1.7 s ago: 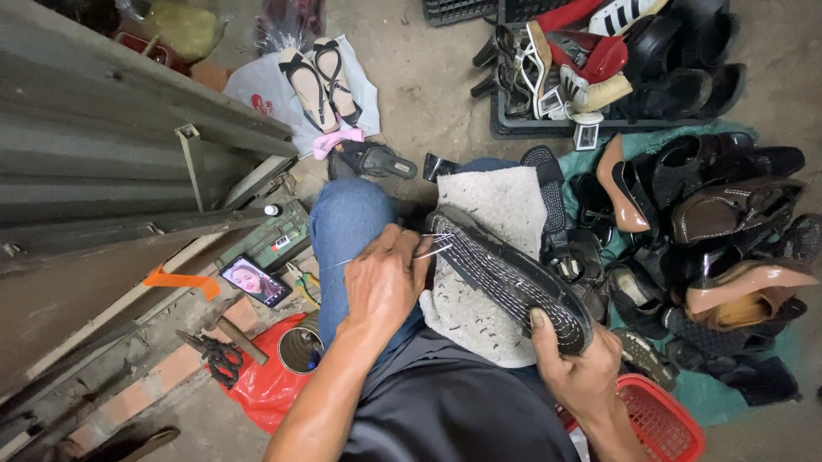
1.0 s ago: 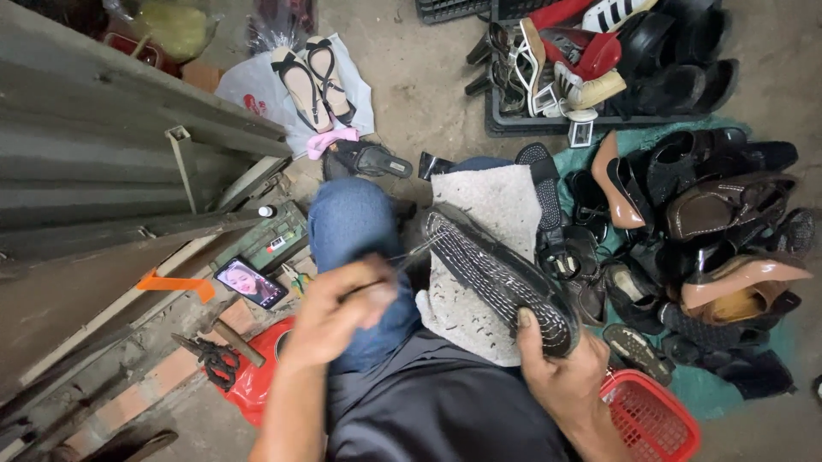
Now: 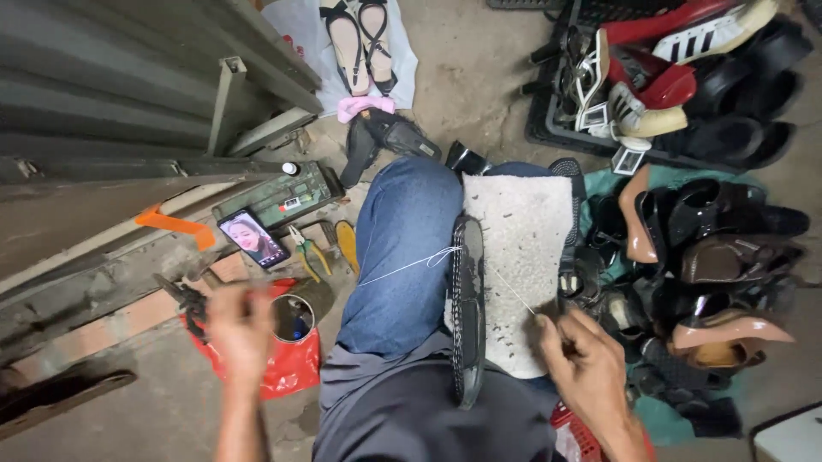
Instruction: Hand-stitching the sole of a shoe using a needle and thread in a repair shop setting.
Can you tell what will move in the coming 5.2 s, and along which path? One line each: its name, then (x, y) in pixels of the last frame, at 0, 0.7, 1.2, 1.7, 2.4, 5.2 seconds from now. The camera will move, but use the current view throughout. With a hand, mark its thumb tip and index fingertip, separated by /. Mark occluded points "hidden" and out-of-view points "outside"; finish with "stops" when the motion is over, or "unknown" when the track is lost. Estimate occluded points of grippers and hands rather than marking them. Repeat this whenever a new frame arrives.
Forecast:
black sandal with white-stitched sole: (467, 312) (467, 312) (467, 312) (544, 287) (572, 296) (450, 283)
wooden-handled stitching awl: hidden (439, 282) (451, 285) (411, 241) (486, 278) hidden
white stitching thread: (408, 267) (461, 281) (500, 267) (441, 249) (442, 271) hidden
left hand: (262, 299)/(254, 289) (434, 273)/(445, 246) (440, 280)/(455, 248) (414, 268)/(421, 241) (463, 306)/(494, 277) (434, 286)/(431, 289)
right hand: (547, 325)/(553, 341) (676, 289)/(653, 304) (537, 375)/(548, 319) (623, 339)/(616, 310) (668, 320)/(647, 315) unknown

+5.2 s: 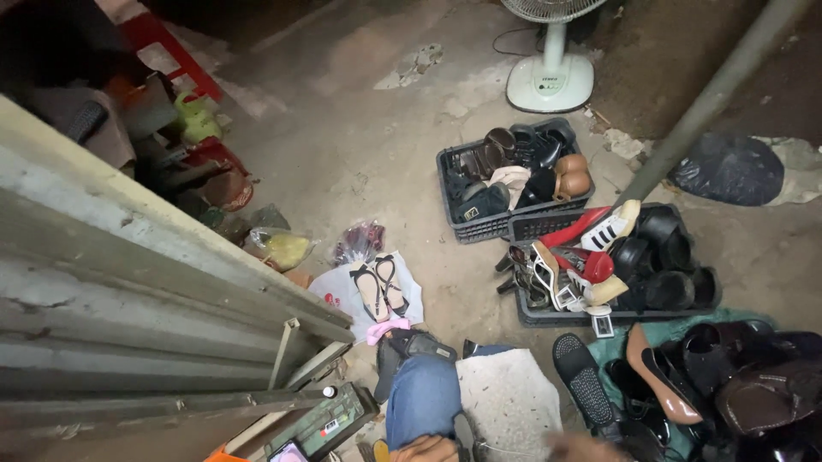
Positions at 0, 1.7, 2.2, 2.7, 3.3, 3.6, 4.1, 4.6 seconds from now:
black sandal with white-stitched sole: (464, 439) (476, 429) (480, 434) (485, 439) (477, 450) stops
wooden-handled stitching awl: hidden hidden hidden hidden hidden hidden (450, 411) (439, 429)

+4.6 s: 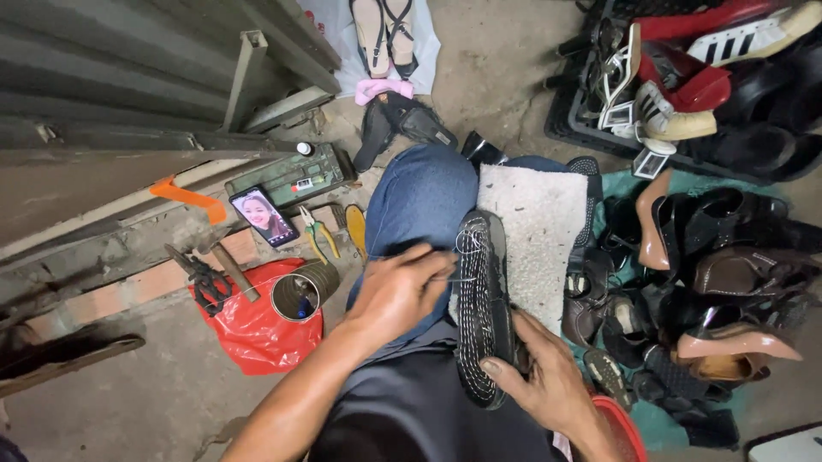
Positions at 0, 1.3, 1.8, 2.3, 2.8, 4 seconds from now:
black sandal with white-stitched sole: (484, 309) (483, 303) (483, 303) (483, 303) (499, 306) (622, 283)
wooden-handled stitching awl: (443, 280) hidden (445, 284) (466, 281) (471, 276) (498, 268)
white stitching thread: (464, 263) (396, 266) (461, 250) (521, 302) (386, 265) (490, 261)
left hand: (438, 283)/(450, 259) (195, 356)/(186, 358) (440, 265)/(445, 221) (457, 276)/(475, 246) (462, 279)/(478, 249) (482, 290)/(511, 276)
right hand: (489, 364)/(488, 320) (558, 320)/(557, 322) (571, 295)/(554, 300) (568, 327)/(564, 334) (500, 412)/(524, 331) (606, 306)/(608, 303)

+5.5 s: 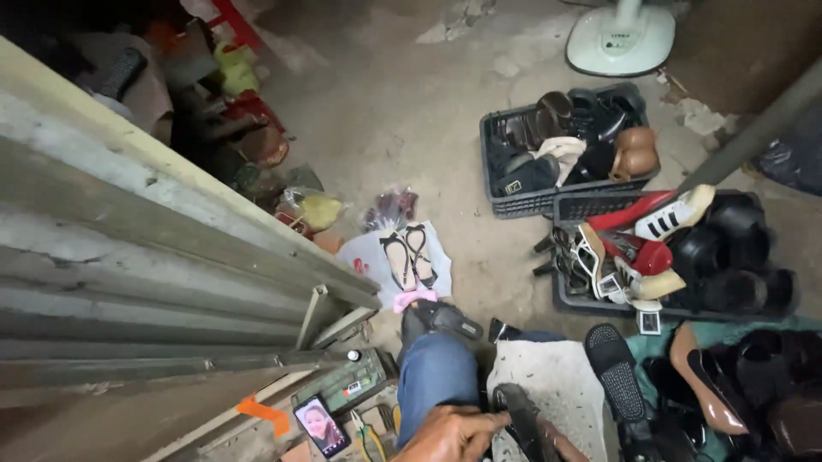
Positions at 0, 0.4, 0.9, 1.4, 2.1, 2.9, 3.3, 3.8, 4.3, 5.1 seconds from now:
black sandal with white-stitched sole: hidden (529, 429) (518, 434) (501, 442) (501, 442) (504, 423) (513, 438) (511, 455) (509, 442) (513, 444)
wooden-handled stitching awl: hidden hidden hidden hidden hidden hidden hidden (433, 407) (475, 424) (485, 409)
white stitching thread: hidden hidden hidden hidden hidden hidden (458, 433) (468, 407) (478, 399) (414, 410)
left hand: (481, 442)/(506, 427) (491, 443)/(515, 435) (487, 446)/(497, 434) (484, 457)/(480, 460) (487, 454)/(482, 455) (479, 447)/(475, 440) (450, 451)/(412, 453) (442, 415)/(441, 425) (472, 441)/(475, 431) (479, 413)/(480, 405)

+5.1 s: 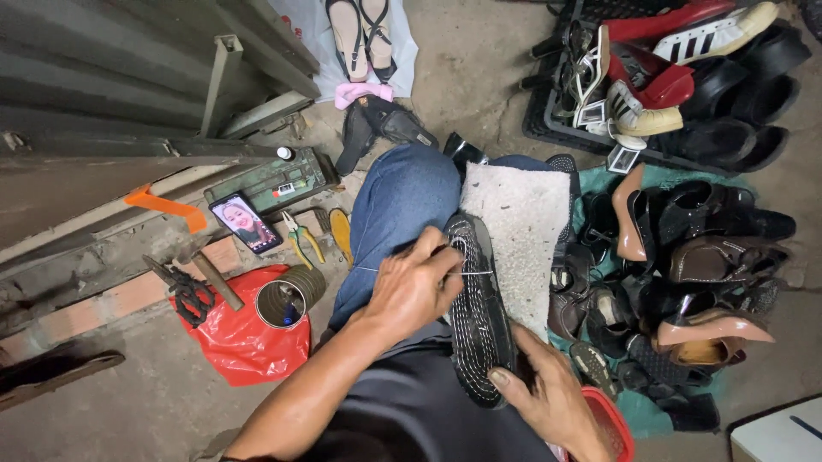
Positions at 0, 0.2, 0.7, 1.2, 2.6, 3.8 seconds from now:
black sandal with white-stitched sole: (479, 311) (477, 311) (478, 307) (471, 307) (538, 292) (573, 277)
wooden-handled stitching awl: (455, 273) (399, 298) hidden hidden (471, 330) (446, 272)
white stitching thread: (367, 268) (445, 266) (395, 272) (390, 272) (382, 287) (463, 261)
left hand: (446, 277)/(450, 269) (415, 317)/(399, 313) (231, 355)/(225, 362) (309, 284)/(307, 270) (468, 307)/(486, 273) (439, 290)/(458, 264)
right hand: (497, 375)/(495, 327) (498, 374)/(494, 325) (519, 369)/(514, 315) (627, 338)/(601, 332) (578, 343)/(573, 320) (586, 282)/(597, 279)

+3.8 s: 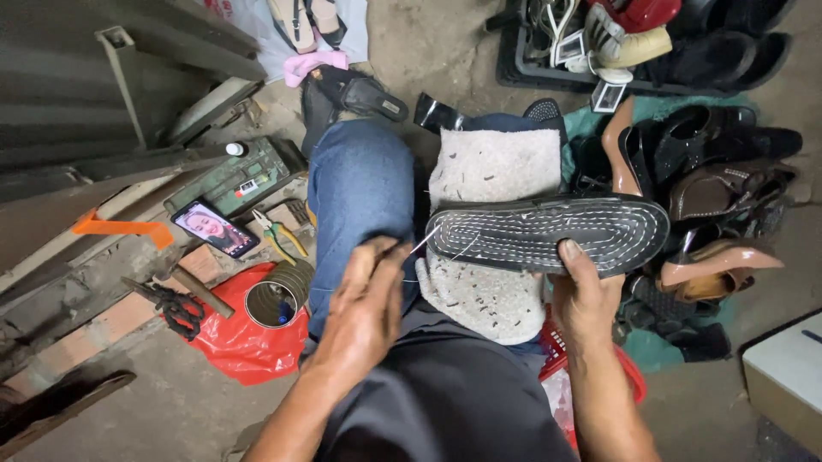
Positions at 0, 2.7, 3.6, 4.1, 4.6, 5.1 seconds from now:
black sandal with white-stitched sole: (548, 235) (454, 261) (495, 271) (547, 259) (559, 269) (568, 276)
wooden-handled stitching awl: (408, 254) (381, 253) stops
white stitching thread: (426, 239) hidden (336, 265) stops
left hand: (402, 276)/(417, 244) (279, 289)/(282, 273) (228, 260)/(203, 242) (234, 225)/(193, 208) (223, 217)/(209, 212) (229, 239)/(219, 222)
right hand: (560, 238)/(573, 233) (453, 281)/(505, 281) (488, 288)/(492, 254) (540, 345)/(550, 319) unknown

